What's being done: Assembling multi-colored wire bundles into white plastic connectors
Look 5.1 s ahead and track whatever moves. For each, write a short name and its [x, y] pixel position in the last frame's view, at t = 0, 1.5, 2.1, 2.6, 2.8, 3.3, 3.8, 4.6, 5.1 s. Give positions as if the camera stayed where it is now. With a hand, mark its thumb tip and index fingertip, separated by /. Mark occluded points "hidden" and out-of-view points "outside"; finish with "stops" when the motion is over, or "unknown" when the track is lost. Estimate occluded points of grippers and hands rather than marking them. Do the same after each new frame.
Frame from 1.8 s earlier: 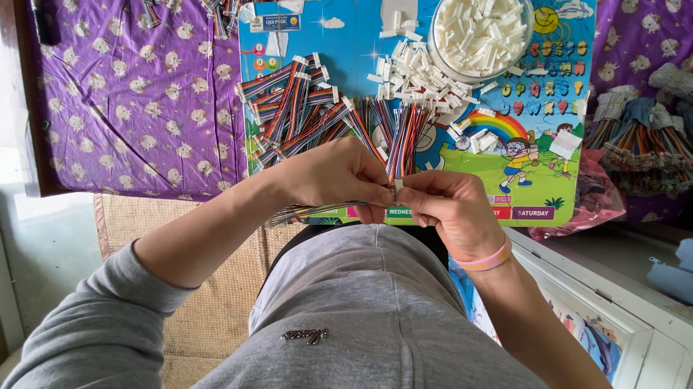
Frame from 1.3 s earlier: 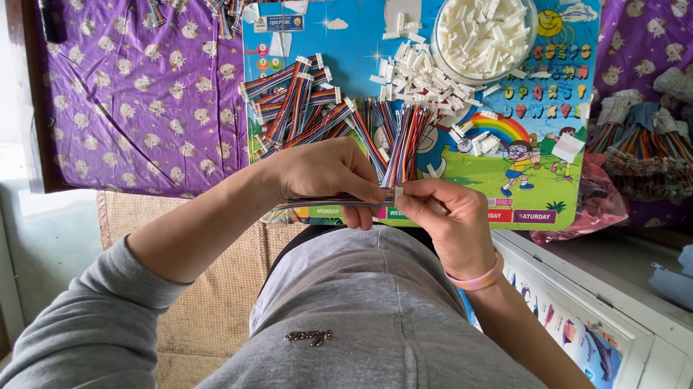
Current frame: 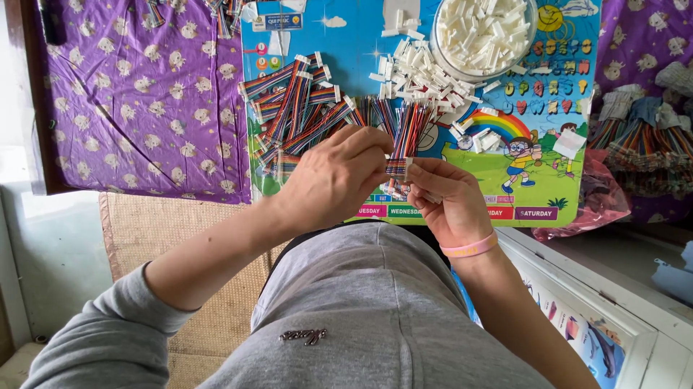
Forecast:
multicolored ribbon wire bundle: [344, 165] [312, 106] stops
white plastic connector: [408, 168] [346, 80] stops
multicolored ribbon wire bundle: hidden [387, 123] [375, 176] [374, 196] [370, 196] [370, 198] [367, 186] [354, 203] [346, 203]
left hand: [390, 170]/[375, 176] [404, 175]/[392, 192] [407, 142]/[407, 155] [420, 170]/[420, 181] [413, 170]/[412, 182] [407, 174]/[406, 183] [408, 164]/[410, 173] [394, 190]/[397, 197] [396, 201]/[399, 204]
right hand: [412, 169]/[405, 165] [392, 187]/[389, 190] [432, 150]/[408, 160] [415, 139]/[408, 147] [417, 143]/[404, 150] [423, 144]/[402, 153] [421, 138]/[411, 159] [405, 187]/[399, 163] [405, 196]/[396, 182]

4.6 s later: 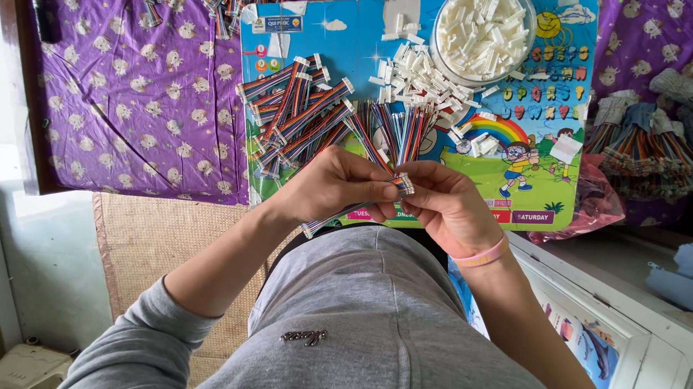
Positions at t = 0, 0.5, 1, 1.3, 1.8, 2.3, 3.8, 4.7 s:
multicolored ribbon wire bundle: [355, 207] [347, 209] [336, 209] [335, 206] [337, 202] [335, 201] [329, 207] [330, 188]
white plastic connector: [406, 183] [405, 194] [407, 200] [406, 200] [409, 197] [410, 191] [396, 186] [392, 182]
left hand: [396, 196]/[399, 202] [398, 207]/[401, 210] [392, 211]/[394, 210] [388, 209]/[395, 208] [393, 206]/[399, 206] [392, 207]/[395, 207] [387, 195]/[387, 203] [377, 186]/[371, 204]
right hand: [406, 191]/[400, 168] [405, 200]/[397, 186] [413, 200]/[402, 191] [411, 201]/[400, 191] [415, 199]/[404, 191] [419, 186]/[409, 184] [396, 188]/[395, 184] [395, 185]/[394, 180]

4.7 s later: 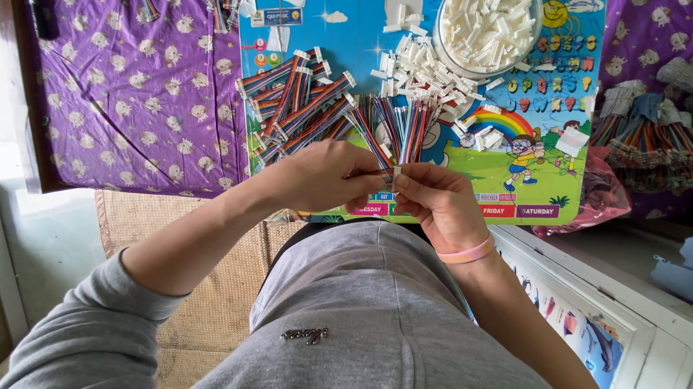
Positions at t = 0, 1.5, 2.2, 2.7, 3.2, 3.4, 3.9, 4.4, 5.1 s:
multicolored ribbon wire bundle: [334, 185] [305, 121] stops
white plastic connector: [396, 178] [327, 83] stops
multicolored ribbon wire bundle: hidden [405, 147] [424, 135] [396, 123] [392, 180] [388, 196] [387, 194] [381, 194] [382, 194]
left hand: [381, 182]/[375, 200] [395, 176]/[394, 187] [417, 174]/[425, 179] [421, 139]/[423, 154] [422, 126]/[424, 137] [426, 160]/[425, 169] [420, 164]/[417, 172] [409, 161]/[404, 171] [416, 158]/[418, 174]
right hand: [399, 180]/[398, 176] [412, 180]/[416, 184] [416, 179]/[411, 184] [397, 191]/[407, 204] [436, 150]/[428, 184] [427, 135]/[420, 149] [427, 131]/[422, 157] [430, 132]/[417, 160] [427, 133]/[426, 170]

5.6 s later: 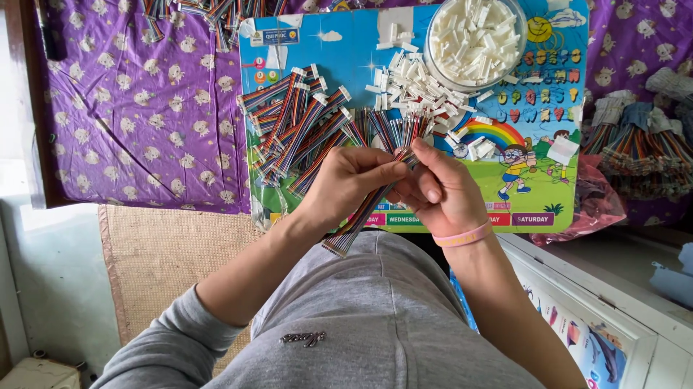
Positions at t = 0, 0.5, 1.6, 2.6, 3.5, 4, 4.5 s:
multicolored ribbon wire bundle: [369, 204] [355, 190] [344, 214] [331, 198] [328, 206] [329, 211] [326, 206]
white plastic connector: hidden [417, 178] [396, 186] [402, 192] [396, 197] [398, 193] [392, 189]
left hand: [410, 168]/[410, 181] [390, 158]/[393, 162] [392, 214]/[396, 214] [385, 201]/[388, 203] [381, 206]/[386, 208] [383, 203]/[387, 206] [384, 196]/[385, 206]
right hand: [416, 142]/[433, 197] [426, 156]/[410, 134] [399, 188]/[390, 177] [408, 194]/[400, 185] [401, 198]/[396, 194] [394, 194]/[394, 187] [388, 191]/[388, 183]

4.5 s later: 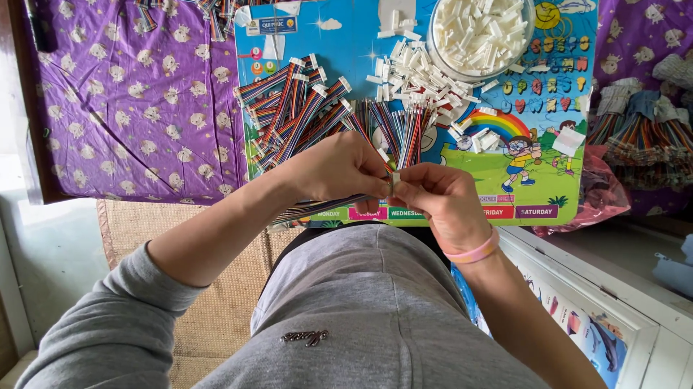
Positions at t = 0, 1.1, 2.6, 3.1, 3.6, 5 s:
multicolored ribbon wire bundle: [328, 203] [339, 184] [315, 161] [297, 135] stops
white plastic connector: [395, 184] [403, 176] hidden [340, 127] stops
multicolored ribbon wire bundle: hidden hidden [411, 159] [411, 153] [430, 141] [375, 201]
left hand: [387, 192]/[388, 202] [386, 174]/[379, 190] [380, 172]/[373, 177] [373, 171]/[375, 161] [419, 176]/[416, 185] [420, 175]/[419, 186]
right hand: [391, 186]/[391, 178] [398, 180]/[398, 173] [418, 167]/[413, 167] [412, 188]/[415, 196] [438, 184]/[420, 194] [416, 139]/[410, 170]

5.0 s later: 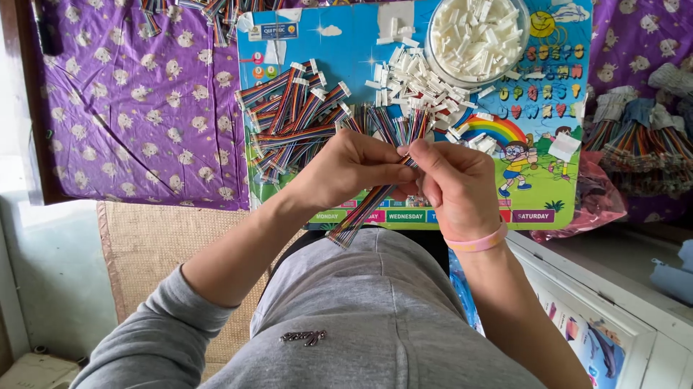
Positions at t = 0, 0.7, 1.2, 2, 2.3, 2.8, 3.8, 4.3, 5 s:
multicolored ribbon wire bundle: [372, 201] [369, 198] [356, 182] [356, 213] [353, 213] [334, 209] stops
white plastic connector: hidden hidden [424, 176] [407, 192] [406, 197] [406, 200] [401, 195] [403, 202] [407, 205]
left hand: [416, 175]/[415, 187] [411, 173]/[413, 182] [396, 154]/[398, 163] [396, 203]/[399, 207] [396, 208]/[398, 212] [388, 211]/[392, 210] [385, 205]/[386, 210] [386, 206]/[392, 212] [389, 209]/[395, 211]
right hand: [412, 141]/[406, 171] [415, 148]/[400, 154] [436, 161]/[418, 136] [408, 191]/[399, 185] [407, 204]/[397, 190] [414, 203]/[406, 192] [408, 200]/[402, 190] [406, 204]/[403, 195] [411, 204]/[403, 200]

